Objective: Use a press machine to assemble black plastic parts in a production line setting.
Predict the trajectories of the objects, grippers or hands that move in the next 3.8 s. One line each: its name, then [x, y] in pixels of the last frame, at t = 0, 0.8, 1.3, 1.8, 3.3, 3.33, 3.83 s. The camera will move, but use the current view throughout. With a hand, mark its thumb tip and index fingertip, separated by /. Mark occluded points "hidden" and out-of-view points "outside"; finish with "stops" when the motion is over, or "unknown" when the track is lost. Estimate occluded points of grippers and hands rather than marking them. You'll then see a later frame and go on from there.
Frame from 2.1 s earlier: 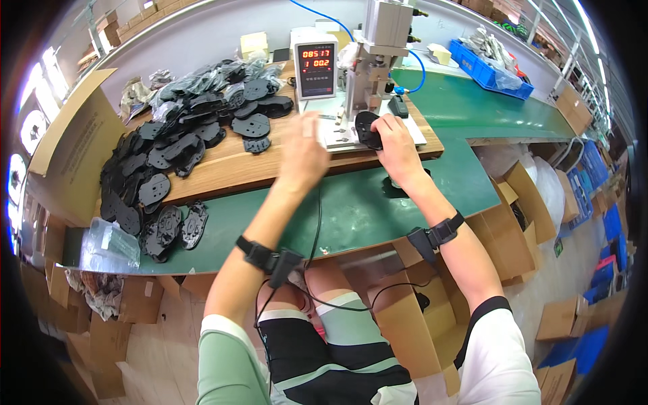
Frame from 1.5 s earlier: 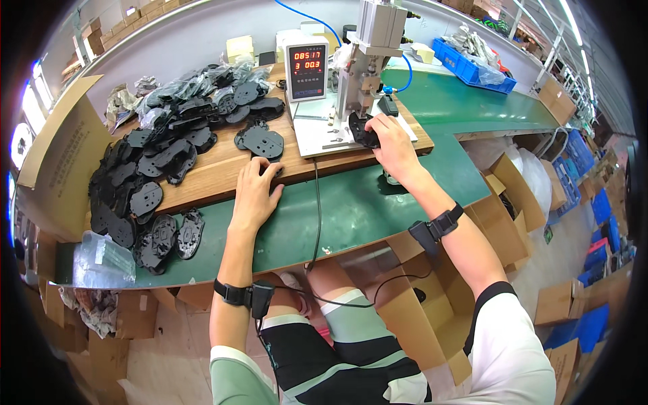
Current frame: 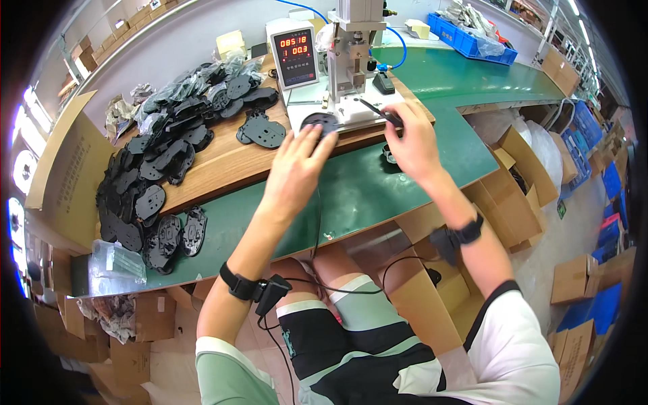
black oval plastic part: [382, 113] [441, 280] [436, 273] hidden hidden hidden hidden
black oval plastic part: [319, 127] [361, 101] [363, 101] [364, 106] [352, 108] [351, 108] [385, 130]
black oval plastic part: [265, 133] [265, 133] [265, 133] [265, 133] [253, 130] [253, 131] [304, 125]
left hand: [309, 155]/[327, 131] [359, 125]/[372, 110] [362, 129]/[372, 105] [354, 128]/[359, 104] [257, 134]/[247, 130] [257, 134]/[248, 127] [301, 143]/[312, 122]
right hand: [390, 128]/[385, 113] [444, 281]/[446, 276] [430, 276]/[426, 278] [384, 160]/[383, 129] [370, 123]/[362, 109] [369, 122]/[362, 109] [399, 145]/[396, 132]

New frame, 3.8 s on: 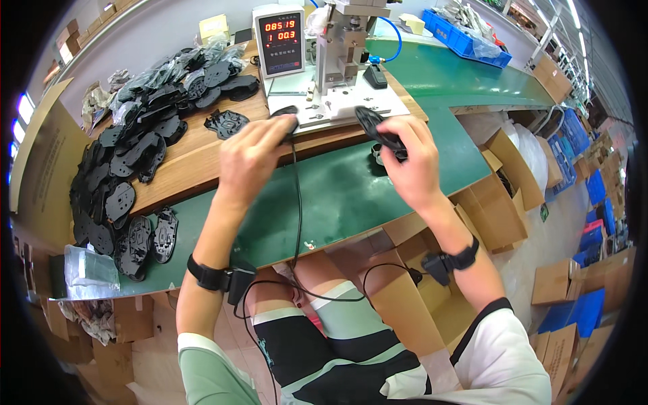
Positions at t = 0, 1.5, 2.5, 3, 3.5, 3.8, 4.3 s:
black oval plastic part: [285, 119] [345, 103] [340, 100] [337, 101] [401, 164] [440, 254] [416, 269]
black oval plastic part: [227, 124] [227, 124] [218, 158] [231, 176] [362, 110] [368, 99] [373, 103]
left hand: [280, 140]/[293, 116] [337, 128]/[353, 92] [229, 180]/[230, 151] [226, 197]/[242, 166] [330, 135]/[356, 109] [343, 122]/[359, 102] [333, 121]/[352, 102]
right hand: [389, 147]/[388, 132] [407, 238]/[408, 229] [352, 117]/[344, 101] [349, 117]/[341, 101] [409, 185]/[414, 169] [440, 272]/[445, 259] [419, 274]/[422, 266]

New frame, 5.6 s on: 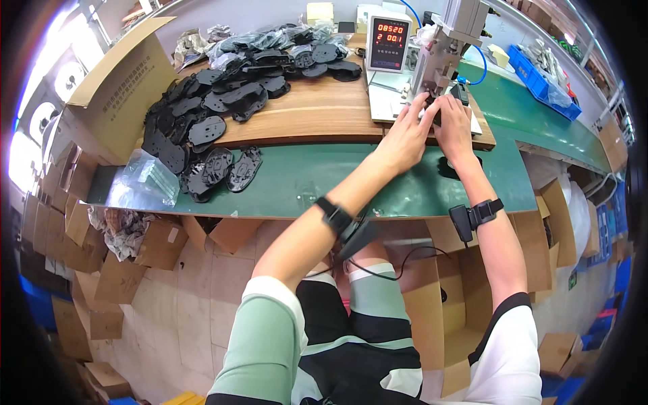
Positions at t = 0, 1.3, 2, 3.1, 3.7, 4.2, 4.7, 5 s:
black oval plastic part: [431, 107] [435, 110] [470, 154] hidden hidden hidden hidden hidden
black oval plastic part: [244, 169] [306, 199] [445, 117] [447, 107] [445, 111] [439, 111] stops
black oval plastic part: [216, 167] [216, 167] [216, 167] [216, 167] [216, 167] [216, 167] [237, 157] [281, 168]
left hand: [419, 136]/[439, 103] [296, 223]/[310, 200] [421, 136]/[444, 123] [438, 124]/[456, 112] [432, 128]/[456, 94] [280, 177]/[270, 140] [250, 174]/[249, 161] [293, 192]/[295, 171]
right hand: [440, 122]/[438, 103] [441, 124]/[438, 111] [471, 168]/[476, 156] [442, 281]/[443, 280] [447, 130]/[449, 103] [445, 126]/[443, 112] [440, 127]/[439, 114] [439, 131]/[439, 116]

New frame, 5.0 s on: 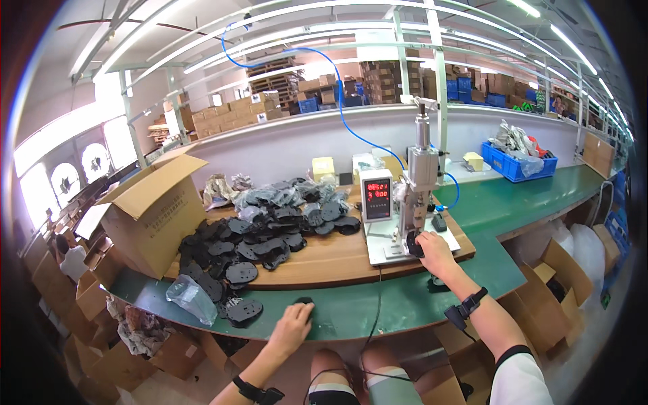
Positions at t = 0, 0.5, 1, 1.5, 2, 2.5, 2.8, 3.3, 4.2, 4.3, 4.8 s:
black oval plastic part: [415, 244] [421, 234] [464, 294] [463, 373] [462, 390] hidden hidden hidden hidden hidden hidden
black oval plastic part: [302, 305] [355, 293] [419, 245] [420, 239] [420, 241] [418, 242] [419, 241] [421, 242] [423, 238] [413, 242] [416, 244]
left hand: [311, 323]/[311, 307] [357, 297]/[354, 286] [412, 266]/[429, 252] [413, 257]/[426, 243] [409, 257]/[421, 242] [405, 260]/[415, 240] [403, 259]/[416, 241] [404, 259]/[420, 234] [416, 255]/[425, 228] [409, 255]/[417, 228] [238, 315]/[217, 302]
right hand: [422, 257]/[419, 245] [424, 246]/[421, 238] [472, 313]/[466, 302] [465, 377]/[466, 369] [452, 390]/[455, 389] [450, 392]/[447, 393] [449, 392]/[446, 393] [453, 390]/[451, 391] [424, 252]/[422, 236] [421, 252]/[417, 237] [429, 252]/[425, 243]

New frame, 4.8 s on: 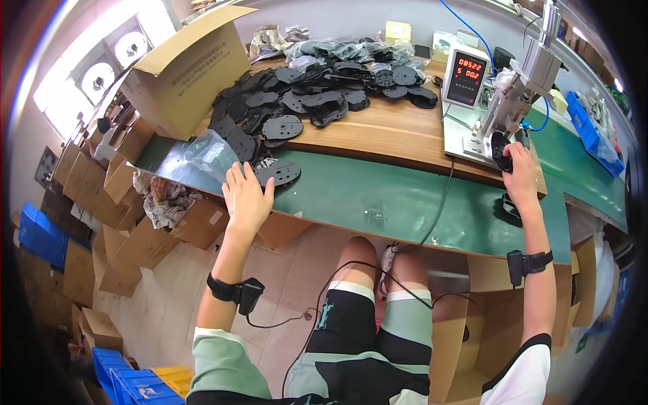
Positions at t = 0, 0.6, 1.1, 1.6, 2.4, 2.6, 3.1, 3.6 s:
black oval plastic part: [501, 151] [498, 149] [508, 174] [476, 346] [461, 326] [466, 327] hidden hidden
black oval plastic part: [277, 174] [310, 183] [415, 174] [504, 147] [504, 147] [508, 149] [509, 155] [502, 152]
left hand: [270, 182]/[247, 165] [301, 191]/[302, 179] [396, 192]/[415, 179] [493, 164]/[509, 158] [492, 165]/[507, 159] [497, 164]/[509, 159] [491, 166]/[513, 138] [396, 194]/[392, 151]
right hand: [507, 167]/[508, 155] [504, 170]/[504, 154] [511, 192]/[516, 181] [475, 352]/[480, 346] [459, 328]/[451, 327] [468, 326]/[465, 323] [503, 186]/[512, 162] [506, 166]/[505, 153]

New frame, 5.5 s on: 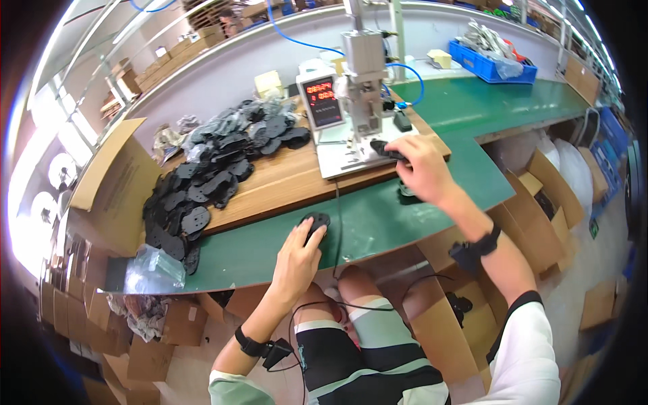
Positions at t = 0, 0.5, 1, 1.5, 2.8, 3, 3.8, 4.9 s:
black oval plastic part: [390, 152] [467, 302] [463, 309] [456, 300] hidden hidden hidden hidden
black oval plastic part: [315, 227] [378, 145] [381, 141] [382, 143] [379, 144] [377, 143] [378, 145] [381, 148]
left hand: [317, 249]/[325, 227] [375, 169]/[389, 148] [381, 161]/[393, 144] [380, 164]/[390, 146] [280, 236]/[262, 216] [280, 236]/[262, 218] [278, 236]/[264, 223] [203, 241]/[190, 236]
right hand: [404, 164]/[395, 152] [468, 309]/[471, 299] [460, 313]/[461, 314] [457, 303]/[456, 298] [393, 153]/[384, 143] [393, 151]/[384, 141] [392, 155]/[383, 143] [391, 164]/[386, 151]

